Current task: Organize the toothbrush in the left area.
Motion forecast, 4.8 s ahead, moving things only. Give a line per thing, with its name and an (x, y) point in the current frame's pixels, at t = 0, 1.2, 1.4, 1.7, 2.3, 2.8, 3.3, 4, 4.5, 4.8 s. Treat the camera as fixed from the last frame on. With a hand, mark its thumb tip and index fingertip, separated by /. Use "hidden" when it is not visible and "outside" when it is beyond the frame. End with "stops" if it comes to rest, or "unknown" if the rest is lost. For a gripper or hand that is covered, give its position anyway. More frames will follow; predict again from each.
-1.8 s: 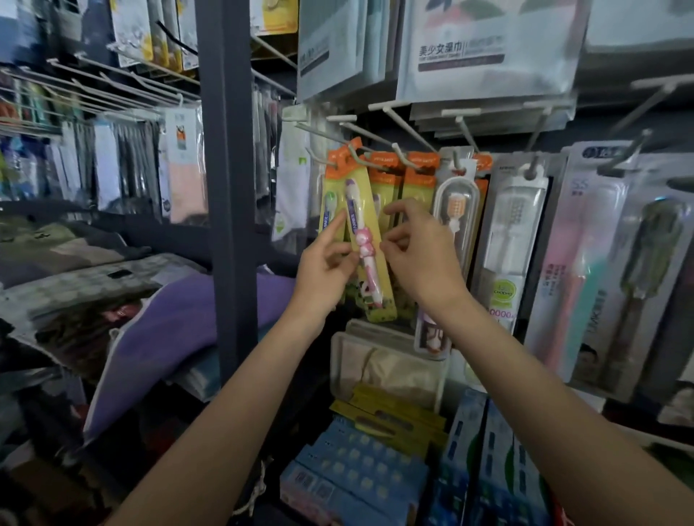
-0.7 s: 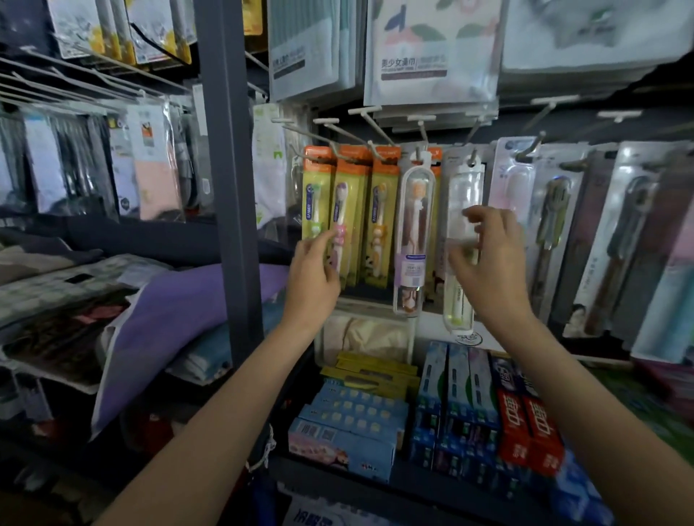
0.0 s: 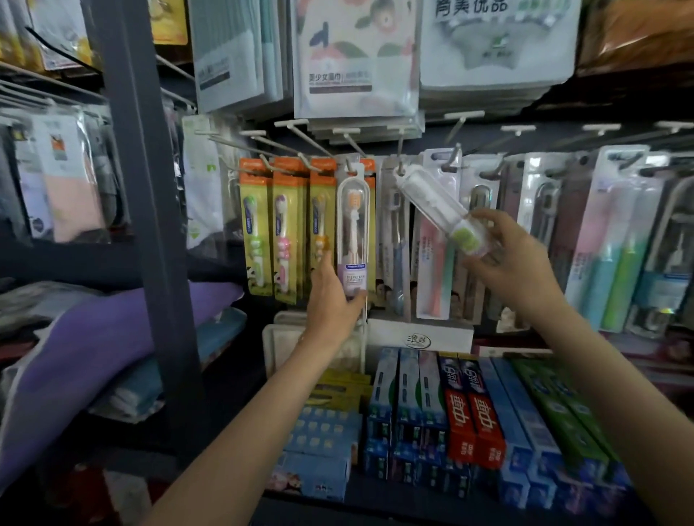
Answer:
white toothbrush in clear case with green label: (445, 215) (360, 229) (358, 225) (359, 222) (363, 228) (375, 236) (376, 235) (372, 247) (387, 247) (411, 244)
white LMK pack with blue toothbrush: (396, 244) (396, 244) (391, 240) (432, 233) (441, 265) (506, 310) (519, 248) (486, 236) stops
left hand: (364, 288)/(329, 242) (354, 259)/(343, 236) (347, 255)/(336, 227) (347, 254)/(336, 221) (354, 262)/(342, 230) (373, 279)/(356, 242) (369, 277)/(357, 238) (365, 281)/(356, 241) (367, 302)/(367, 265) (355, 272)/(322, 241)
right hand: (461, 252)/(467, 209) (393, 275)/(424, 235) (392, 271)/(412, 235) (450, 263)/(452, 226) (480, 269)/(453, 241) (541, 330)/(523, 300) (535, 282)/(534, 249) (423, 297)/(435, 265) (369, 259)/(391, 231) (396, 269)/(413, 232)

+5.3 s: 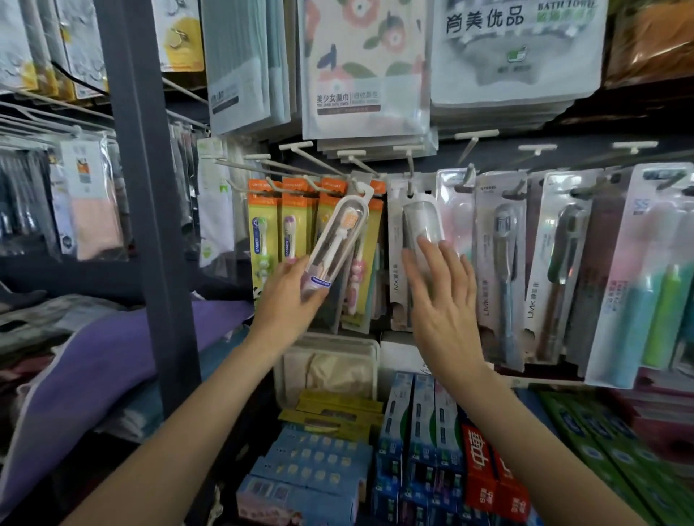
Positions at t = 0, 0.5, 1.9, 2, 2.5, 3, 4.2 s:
white toothbrush in clear case with green label: (424, 255) (422, 264) (404, 273) (404, 273) (404, 273) (404, 273) (441, 274)
orange-headed toothbrush in clear case: (334, 247) (327, 256) (355, 266) (358, 244) (358, 244) (358, 244) (366, 268)
yellow pack with pink kids' toothbrush: (360, 271) hidden (437, 292) (404, 291) (299, 250) (295, 263) (295, 263)
left hand: (325, 283)/(310, 251) (322, 285)/(308, 246) (358, 302)/(344, 274) (351, 311)/(332, 272) (247, 320)/(243, 278) (268, 313)/(264, 277) (365, 307)/(339, 268)
right hand: (436, 301)/(415, 249) (388, 289)/(391, 254) (456, 308)/(448, 266) (428, 311)/(418, 268) (314, 261)/(317, 227) (350, 291)/(343, 256) (447, 333)/(469, 289)

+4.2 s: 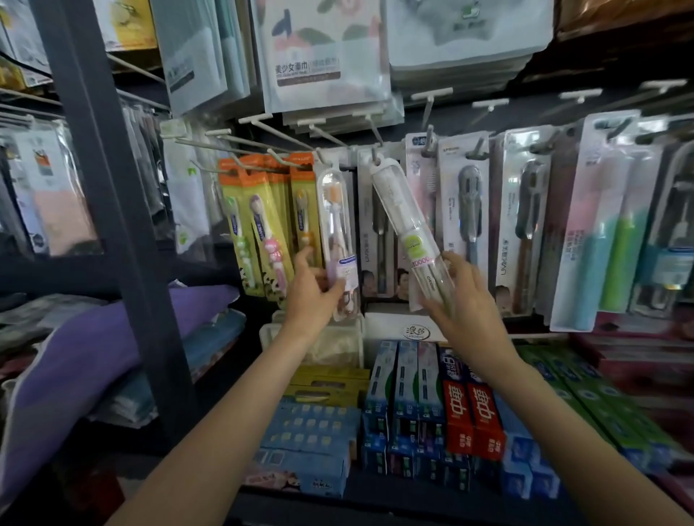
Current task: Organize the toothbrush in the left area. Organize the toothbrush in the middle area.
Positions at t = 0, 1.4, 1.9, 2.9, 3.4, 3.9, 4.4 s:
white toothbrush in clear case with green label: (412, 239) (368, 243) (368, 243) (368, 243) (364, 223) (357, 219) (358, 219)
white LMK pack with blue toothbrush: (466, 217) (466, 217) (466, 217) (466, 217) (466, 217) (492, 219) (471, 224)
orange-headed toothbrush in clear case: (339, 239) (341, 224) stops
pastel pack with pink toothbrush: (421, 184) (421, 184) (421, 184) (421, 184) (427, 207) (418, 225) (423, 223)
pastel pack with teal toothbrush: (591, 222) (591, 222) (606, 215) (595, 218) stops
left hand: (343, 278)/(314, 242) (327, 287)/(325, 252) (543, 256)/(522, 221) (438, 227)/(415, 201) (369, 248)/(341, 206) (352, 249)/(345, 218) (354, 250)/(346, 218)
right hand: (421, 295)/(440, 251) (513, 291)/(503, 267) (594, 266)/(617, 220) (510, 247)/(515, 206) (431, 254)/(420, 220) (426, 244)/(448, 208) (402, 247)/(433, 214)

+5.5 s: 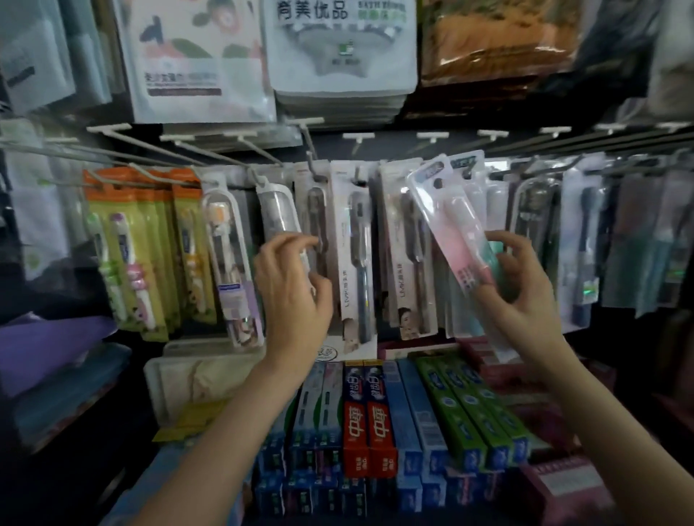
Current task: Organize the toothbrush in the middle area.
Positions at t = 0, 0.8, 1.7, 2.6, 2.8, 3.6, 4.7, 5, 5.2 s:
white LMK pack with blue toothbrush: (355, 258) (355, 258) (366, 242) (372, 238) (368, 248) (359, 214) (360, 251) (361, 249) (339, 245)
pastel pack with pink toothbrush: (464, 252) (496, 245) stops
white LMK pack with brown toothbrush: (316, 222) (316, 222) (311, 238) (286, 250) (288, 251) (321, 257) (501, 246) (458, 239) (458, 239)
left hand: (312, 272)/(315, 238) (432, 255)/(441, 220) (318, 263)/(291, 235) (284, 276)/(286, 267) (285, 276)/(288, 268) (298, 296)/(306, 277) (356, 251)/(351, 230) (365, 279)/(358, 257) (328, 288)/(323, 265)
right hand: (476, 284)/(478, 237) (511, 265)/(529, 238) (371, 269)/(382, 209) (376, 269)/(389, 215) (366, 278)/(380, 220) (323, 237)/(321, 180) (501, 215)/(493, 186) (488, 231)/(499, 204) (381, 247)/(365, 219)

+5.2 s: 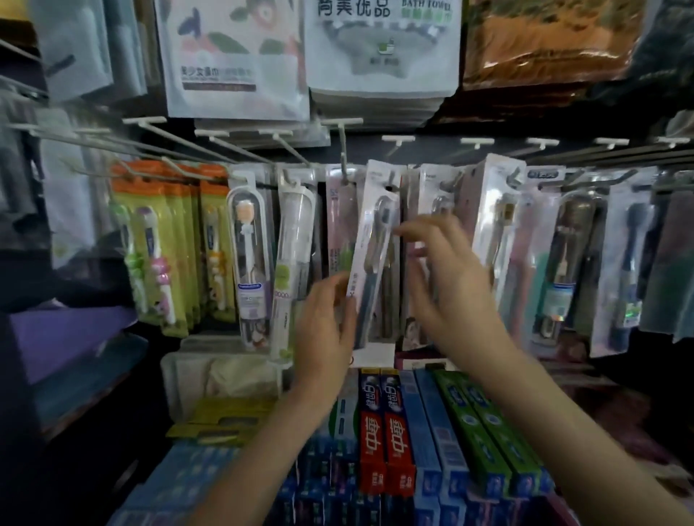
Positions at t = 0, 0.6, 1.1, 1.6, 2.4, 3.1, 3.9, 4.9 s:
white toothbrush in clear case with green label: (291, 269) (287, 247) (276, 252) (277, 251) (298, 238) (298, 238) (287, 237) (301, 265)
white LMK pack with blue toothbrush: (371, 252) (391, 246) (387, 245) (373, 248) stops
pastel pack with green toothbrush: (342, 228) (346, 248) (349, 255) (356, 281) (473, 260) (420, 251) stops
left hand: (354, 294)/(349, 270) (317, 293)/(279, 251) (296, 296)/(273, 262) (298, 298)/(271, 262) (361, 284)/(350, 236) (321, 287)/(327, 247) (298, 306)/(305, 291) (271, 295)/(266, 256)
right hand: (416, 256)/(400, 226) (328, 277)/(365, 235) (340, 275)/(367, 220) (368, 294)/(356, 240) (493, 273)/(506, 253) (428, 281)/(432, 252) (373, 288)/(349, 256) (287, 273)/(311, 249)

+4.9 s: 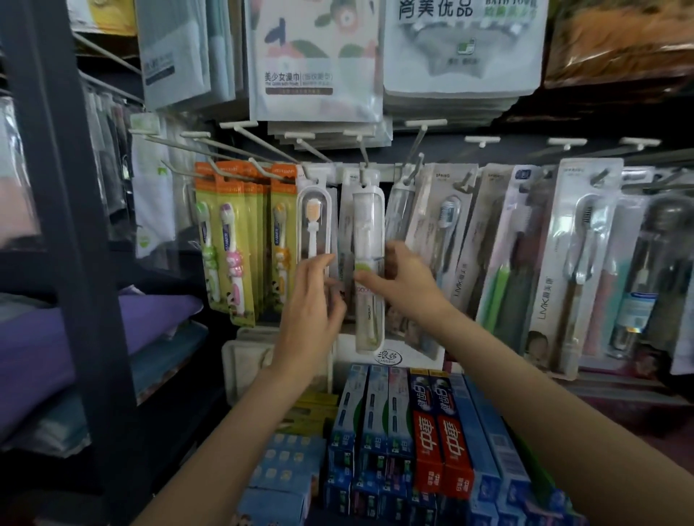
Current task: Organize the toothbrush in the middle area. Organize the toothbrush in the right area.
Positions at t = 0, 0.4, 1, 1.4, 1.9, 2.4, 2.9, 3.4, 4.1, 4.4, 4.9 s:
white toothbrush in clear case with green label: (369, 262) (352, 253) (420, 267) (428, 279) (406, 261) (399, 256) (419, 249) (409, 257) (388, 268) (379, 272) (379, 272)
orange-headed toothbrush in clear case: (314, 239) (313, 251) (315, 248) (313, 250) (310, 248) (316, 262) (316, 262) (316, 262) (316, 262) hidden hidden
white pack with navy toothbrush: outside outside outside outside outside outside outside outside outside outside (681, 241)
left hand: (336, 291)/(333, 253) (326, 274)/(292, 240) (327, 282)/(295, 232) (319, 286)/(293, 237) (313, 288)/(288, 238) (334, 312)/(336, 268) (422, 313)/(408, 284) (393, 311)/(376, 275) (684, 297)/outside outside outside
right hand: (352, 270)/(373, 247) (345, 268)/(350, 244) (405, 243)/(409, 223) (419, 254)/(412, 242) (386, 292)/(384, 312) (396, 342)/(397, 327) (423, 278)/(395, 250) (452, 292)/(423, 272) outside outside outside

